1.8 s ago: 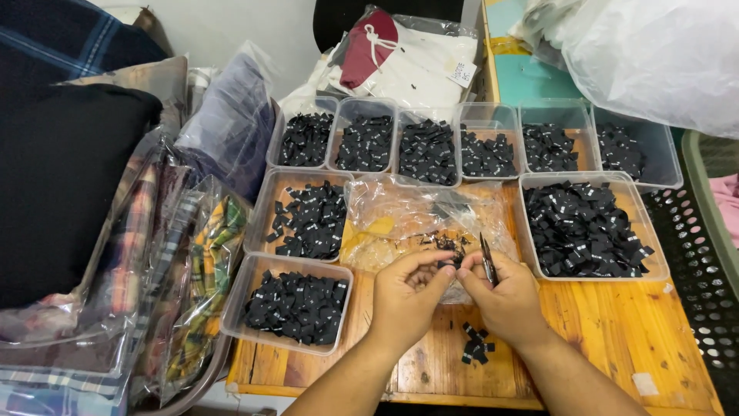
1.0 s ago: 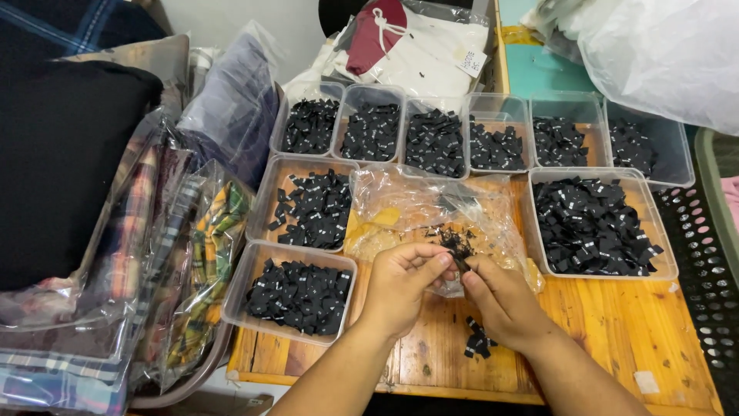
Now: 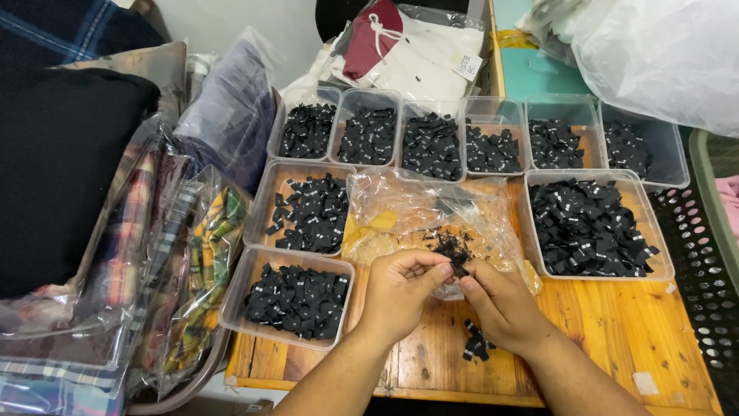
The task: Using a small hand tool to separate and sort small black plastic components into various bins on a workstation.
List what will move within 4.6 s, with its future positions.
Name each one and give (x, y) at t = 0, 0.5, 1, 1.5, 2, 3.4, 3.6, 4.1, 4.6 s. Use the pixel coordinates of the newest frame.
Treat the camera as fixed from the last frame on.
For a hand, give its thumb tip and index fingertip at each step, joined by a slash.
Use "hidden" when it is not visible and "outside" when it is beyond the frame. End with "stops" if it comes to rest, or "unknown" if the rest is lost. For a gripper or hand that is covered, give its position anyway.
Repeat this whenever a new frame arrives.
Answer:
left hand: (451, 270)/(451, 262) (451, 270)/(451, 262) (448, 267)/(449, 262) (450, 271)/(452, 265) (449, 269)/(450, 265) (443, 255)/(447, 253) stops
right hand: (465, 280)/(466, 296) (464, 282)/(463, 295) (463, 280)/(455, 284) (463, 280)/(459, 291) (462, 281)/(459, 290) (464, 266)/(454, 288) stops

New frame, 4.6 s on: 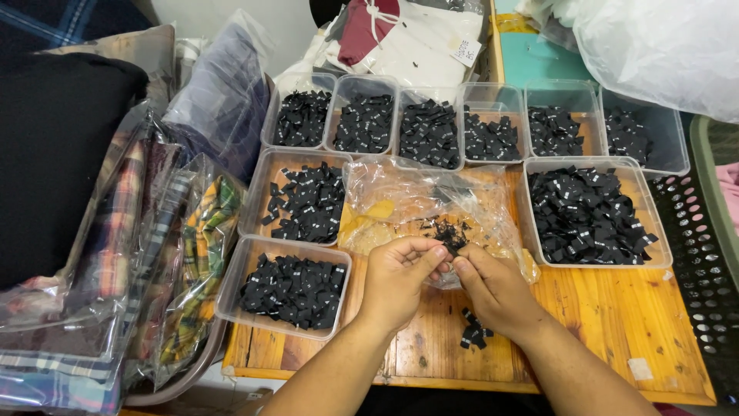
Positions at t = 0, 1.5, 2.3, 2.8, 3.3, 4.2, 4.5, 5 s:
black thread snips: (457, 254) (483, 245) (491, 242) (483, 249) (500, 234) (497, 246) (474, 244) (458, 262)
left hand: (444, 249)/(444, 244) (352, 256)/(365, 239) (468, 340)/(463, 332) (464, 336)/(469, 333) (449, 253)/(447, 244) (451, 255)/(454, 242) (437, 248)/(440, 238) (438, 253)/(441, 246)
right hand: (459, 258)/(450, 276) (489, 254)/(483, 224) (495, 252)/(490, 235) (488, 258)/(481, 239) (492, 244)/(470, 239) (461, 249)/(459, 244) (485, 251)/(453, 257) (466, 261)/(448, 260)

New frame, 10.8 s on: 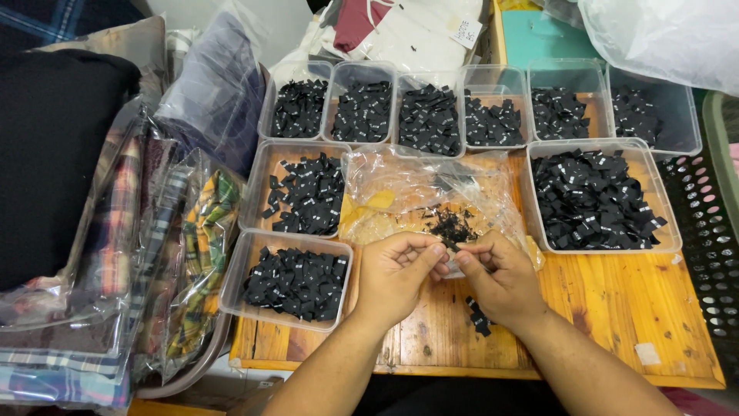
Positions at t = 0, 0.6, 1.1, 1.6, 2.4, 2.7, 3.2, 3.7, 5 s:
black thread snips: (465, 254) (479, 247) (474, 250) (473, 249) (479, 246) (478, 245) (455, 252) stops
left hand: (442, 247)/(445, 243) (432, 240)/(442, 231) (441, 241)/(438, 229) (441, 241)/(439, 234) (450, 248)/(452, 234) (446, 249)/(447, 241) (435, 242)/(438, 237) (436, 244)/(439, 240) (439, 243)/(441, 243)
right hand: (464, 249)/(459, 246) (475, 250)/(478, 229) (466, 250)/(469, 232) (454, 246)/(450, 234) (459, 246)/(456, 242) (465, 246)/(459, 240) (456, 250)/(442, 258) (453, 250)/(438, 256) (454, 249)/(444, 260)

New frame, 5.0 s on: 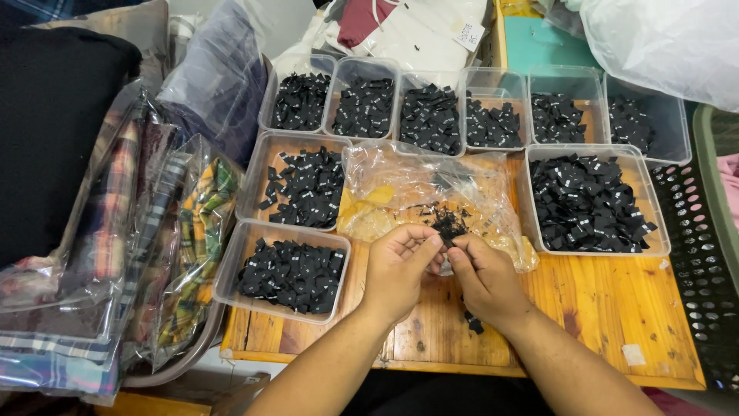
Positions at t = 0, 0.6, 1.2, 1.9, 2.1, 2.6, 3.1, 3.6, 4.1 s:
black thread snips: (453, 246) (453, 245) (459, 239) (451, 247) (451, 246) (454, 243) (451, 247) (451, 246) (470, 230)
left hand: (438, 239)/(440, 239) (436, 238)/(438, 238) (438, 236)/(442, 234) (437, 238)/(440, 237) (437, 238)/(439, 237) (436, 238)/(439, 237) (438, 240)/(439, 240) (438, 240)/(440, 238) (421, 232)/(442, 227)
right hand: (452, 245)/(443, 256) (453, 245)/(446, 259) (467, 238)/(453, 258) (455, 245)/(444, 258) (453, 245)/(445, 259) (462, 240)/(449, 256) (456, 244)/(445, 258) (455, 245)/(447, 259) (485, 231)/(463, 247)

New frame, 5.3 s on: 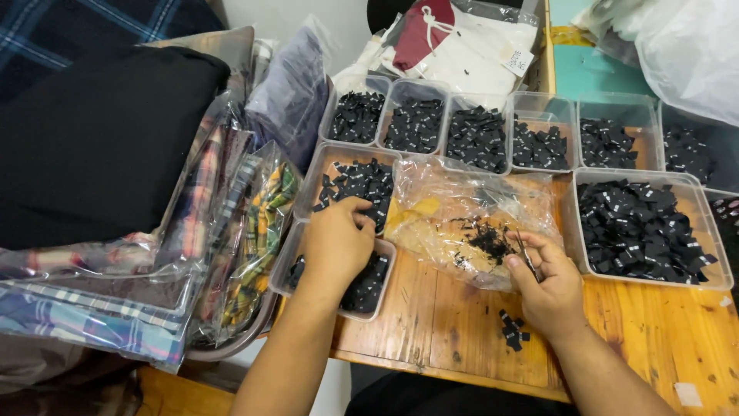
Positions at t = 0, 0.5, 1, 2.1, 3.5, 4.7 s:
black thread snips: (527, 257) (540, 264) (537, 257) (533, 245) (533, 253) (507, 255)
small black size tag: hidden hidden hidden (496, 233) (496, 248) (490, 238)
left hand: (369, 226)/(368, 208) (490, 290)/(491, 284) (508, 321)/(508, 309) (490, 238)/(495, 242) (498, 250)/(505, 240) (484, 237)/(487, 235)
right hand: (516, 256)/(512, 231) (523, 255)/(525, 232) (521, 253)/(520, 232) (520, 250)/(510, 237) (512, 253)/(506, 248) (515, 261)/(493, 271)

